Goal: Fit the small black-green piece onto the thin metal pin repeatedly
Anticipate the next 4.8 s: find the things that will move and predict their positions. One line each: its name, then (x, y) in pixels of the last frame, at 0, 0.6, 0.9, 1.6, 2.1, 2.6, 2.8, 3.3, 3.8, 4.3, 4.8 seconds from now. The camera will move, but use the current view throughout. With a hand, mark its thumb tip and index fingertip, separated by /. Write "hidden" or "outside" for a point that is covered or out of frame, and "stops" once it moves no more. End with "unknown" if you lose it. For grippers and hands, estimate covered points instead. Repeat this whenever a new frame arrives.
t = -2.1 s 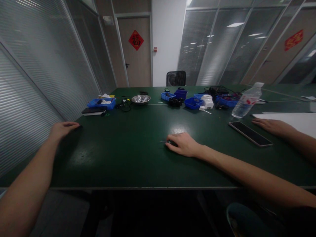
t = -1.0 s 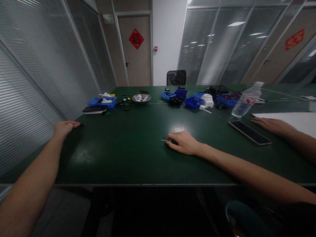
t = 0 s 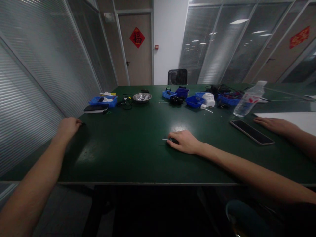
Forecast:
small black-green piece: (83, 124) (84, 123) (84, 123) (84, 123) (84, 123) (89, 122) (115, 123) (161, 138) stops
left hand: (80, 125)/(81, 124) (82, 123)/(82, 124) (82, 123)/(82, 123) (83, 123)/(82, 122) (84, 124)/(82, 122) (88, 123)/(87, 122) (113, 124)/(112, 123) (161, 141)/(162, 134) stops

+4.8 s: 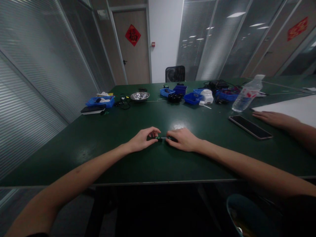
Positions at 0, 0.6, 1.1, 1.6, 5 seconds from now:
small black-green piece: (159, 138) (163, 138) (159, 137) (158, 135) (91, 123)
thin metal pin with black end: (165, 138) (166, 138) (165, 138) (165, 137) (197, 186)
left hand: (158, 141)/(161, 134) (163, 143)/(165, 135) (159, 141)/(163, 133) (157, 137)/(159, 130) (91, 124)/(91, 123)
right hand: (167, 141)/(168, 140) (166, 141)/(168, 142) (166, 142)/(168, 141) (167, 142)/(168, 141) (177, 170)/(173, 161)

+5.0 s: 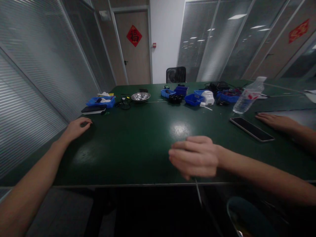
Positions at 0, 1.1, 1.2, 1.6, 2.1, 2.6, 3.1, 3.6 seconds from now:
thin metal pin with black end: (198, 190) (178, 128) stops
left hand: (91, 125)/(91, 123) (84, 121)/(82, 121) (85, 121)/(83, 120) stops
right hand: (177, 173)/(173, 163) (177, 130)/(176, 128) stops

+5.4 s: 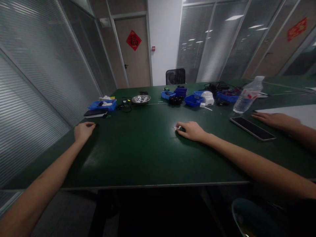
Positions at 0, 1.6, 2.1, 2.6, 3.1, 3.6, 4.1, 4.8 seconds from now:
small black-green piece: (97, 125) (90, 127) (90, 127) (90, 127) (91, 127) (91, 127) (91, 126) (161, 143)
thin metal pin with black end: (178, 128) (178, 128) (178, 128) (178, 128) (178, 128) (178, 128) (178, 128) (168, 137)
left hand: (96, 125)/(93, 125) (87, 126)/(85, 126) (86, 126)/(86, 125) unknown
right hand: (178, 131)/(176, 129) (178, 131)/(177, 129) (178, 131)/(177, 129) (178, 131)/(177, 129) (178, 131)/(177, 129) (178, 131)/(177, 129) (178, 131)/(177, 129) (171, 139)/(170, 139)

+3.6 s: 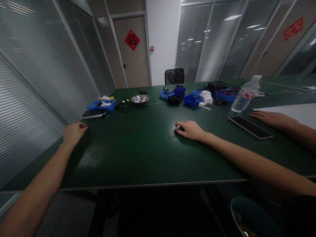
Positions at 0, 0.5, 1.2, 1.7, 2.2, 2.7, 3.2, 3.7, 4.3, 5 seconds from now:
small black-green piece: (89, 127) (90, 126) (160, 142) (158, 142) (158, 142) (160, 144) (160, 143) (159, 144) (160, 143) (149, 135)
thin metal pin with black end: (177, 128) (177, 127) (167, 136) (165, 141) (165, 141) (165, 142) (164, 142) (165, 136) stops
left hand: (89, 129)/(86, 128) (90, 128)/(86, 127) (160, 144)/(158, 139) (157, 145)/(156, 143) (156, 145)/(156, 143) (158, 146)/(157, 144) (159, 146)/(158, 144) (158, 149)/(156, 146) (161, 148)/(157, 141) (147, 138)/(148, 136)
right hand: (177, 130)/(176, 128) (177, 131)/(176, 128) (170, 139)/(169, 138) (169, 145)/(167, 141) (169, 144)/(167, 141) (168, 144)/(164, 142) (166, 146)/(160, 141) (167, 138)/(165, 137) stops

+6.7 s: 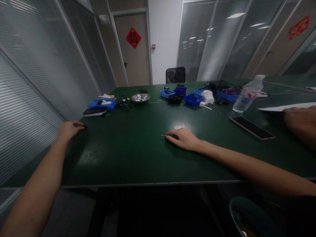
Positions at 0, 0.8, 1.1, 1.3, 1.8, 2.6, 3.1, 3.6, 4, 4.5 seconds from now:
left hand: (88, 124)/(83, 127) (83, 127)/(82, 126) stops

